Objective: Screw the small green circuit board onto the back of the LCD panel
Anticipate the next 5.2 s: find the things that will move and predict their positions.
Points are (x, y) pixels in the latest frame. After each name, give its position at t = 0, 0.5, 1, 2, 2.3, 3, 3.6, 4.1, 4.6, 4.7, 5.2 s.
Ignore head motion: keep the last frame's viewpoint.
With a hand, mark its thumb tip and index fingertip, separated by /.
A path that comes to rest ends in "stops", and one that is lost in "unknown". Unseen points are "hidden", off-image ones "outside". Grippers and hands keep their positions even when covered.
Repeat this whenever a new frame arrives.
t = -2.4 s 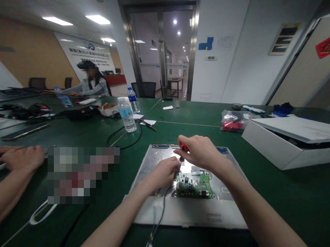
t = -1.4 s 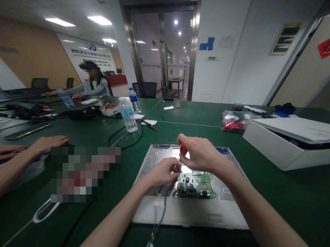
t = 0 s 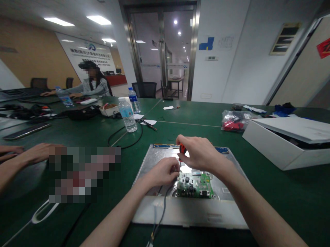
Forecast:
red and black screwdriver: (181, 154) (182, 154) (182, 155) (182, 155) (182, 155) (183, 153) (182, 155) (182, 154) (188, 148) stops
left hand: (176, 174)/(179, 173) (174, 174)/(177, 175) (174, 174)/(178, 174) (176, 174)/(179, 174) (176, 174)/(179, 174) (174, 174)/(178, 174) (174, 174)/(179, 174) (174, 174)/(178, 174) (175, 168)/(181, 168) stops
right hand: (182, 154)/(180, 148) (177, 155)/(180, 147) (177, 154)/(181, 148) (178, 154)/(180, 147) (180, 153)/(179, 147) (177, 152)/(181, 145) (177, 155)/(179, 147) (178, 152)/(180, 147) (182, 147)/(186, 141) stops

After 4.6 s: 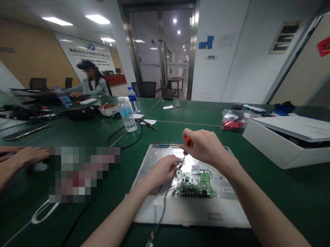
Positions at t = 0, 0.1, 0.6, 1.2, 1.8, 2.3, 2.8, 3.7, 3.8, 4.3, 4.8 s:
red and black screwdriver: (187, 148) (187, 147) (188, 146) (195, 146) (199, 160) (195, 160) (191, 159) (185, 168) (185, 168) (183, 170) (182, 174)
left hand: (175, 168)/(181, 167) (176, 168)/(182, 169) (174, 166)/(177, 169) (170, 190)/(176, 193) (169, 197)/(179, 196) (169, 211)/(182, 193) (171, 212)/(182, 193) (168, 210)/(181, 196) (169, 211)/(183, 196) stops
right hand: (181, 146)/(186, 140) (181, 146)/(186, 141) (183, 145)/(187, 139) (188, 145)/(193, 138) (191, 162)/(194, 152) (188, 163)/(191, 155) (184, 161)/(188, 154) (178, 172)/(180, 163) (177, 173)/(178, 164) (177, 175)/(180, 167) (180, 174)/(175, 168)

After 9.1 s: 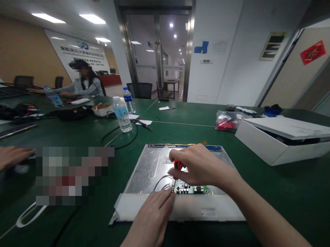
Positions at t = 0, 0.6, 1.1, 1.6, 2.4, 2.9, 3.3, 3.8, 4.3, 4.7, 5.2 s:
left hand: (168, 209)/(181, 194) (167, 209)/(180, 196) (168, 209)/(180, 197) (168, 210)/(181, 197) (168, 208)/(180, 196) (168, 208)/(179, 197) (169, 208)/(179, 196) (168, 208)/(179, 195) (170, 208)/(179, 196) (168, 211)/(181, 198) (168, 233)/(180, 213)
right hand: (172, 173)/(175, 166) (177, 173)/(171, 166) (174, 172)/(172, 164) (170, 173)/(173, 165) (177, 172)/(172, 166) (173, 170)/(171, 164) (172, 171)/(171, 164) (164, 178)/(174, 168) (170, 168)/(173, 163) (174, 166)/(171, 159) (172, 169)/(173, 160)

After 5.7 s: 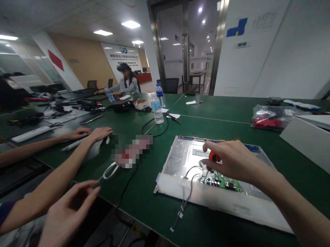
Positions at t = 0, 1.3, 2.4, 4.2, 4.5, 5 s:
left hand: (106, 189)/(107, 177) (117, 171)/(119, 162) (134, 152)/(130, 143) unknown

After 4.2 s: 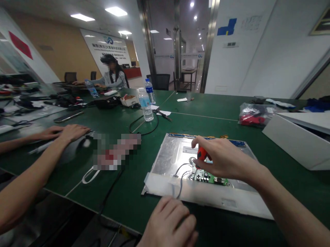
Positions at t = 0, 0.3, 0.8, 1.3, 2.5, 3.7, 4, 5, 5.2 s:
right hand: (198, 161)/(193, 150) (194, 160)/(199, 154) (195, 157)/(197, 152) (198, 156)/(197, 151) (192, 160)/(197, 156) (194, 159)/(197, 151) stops

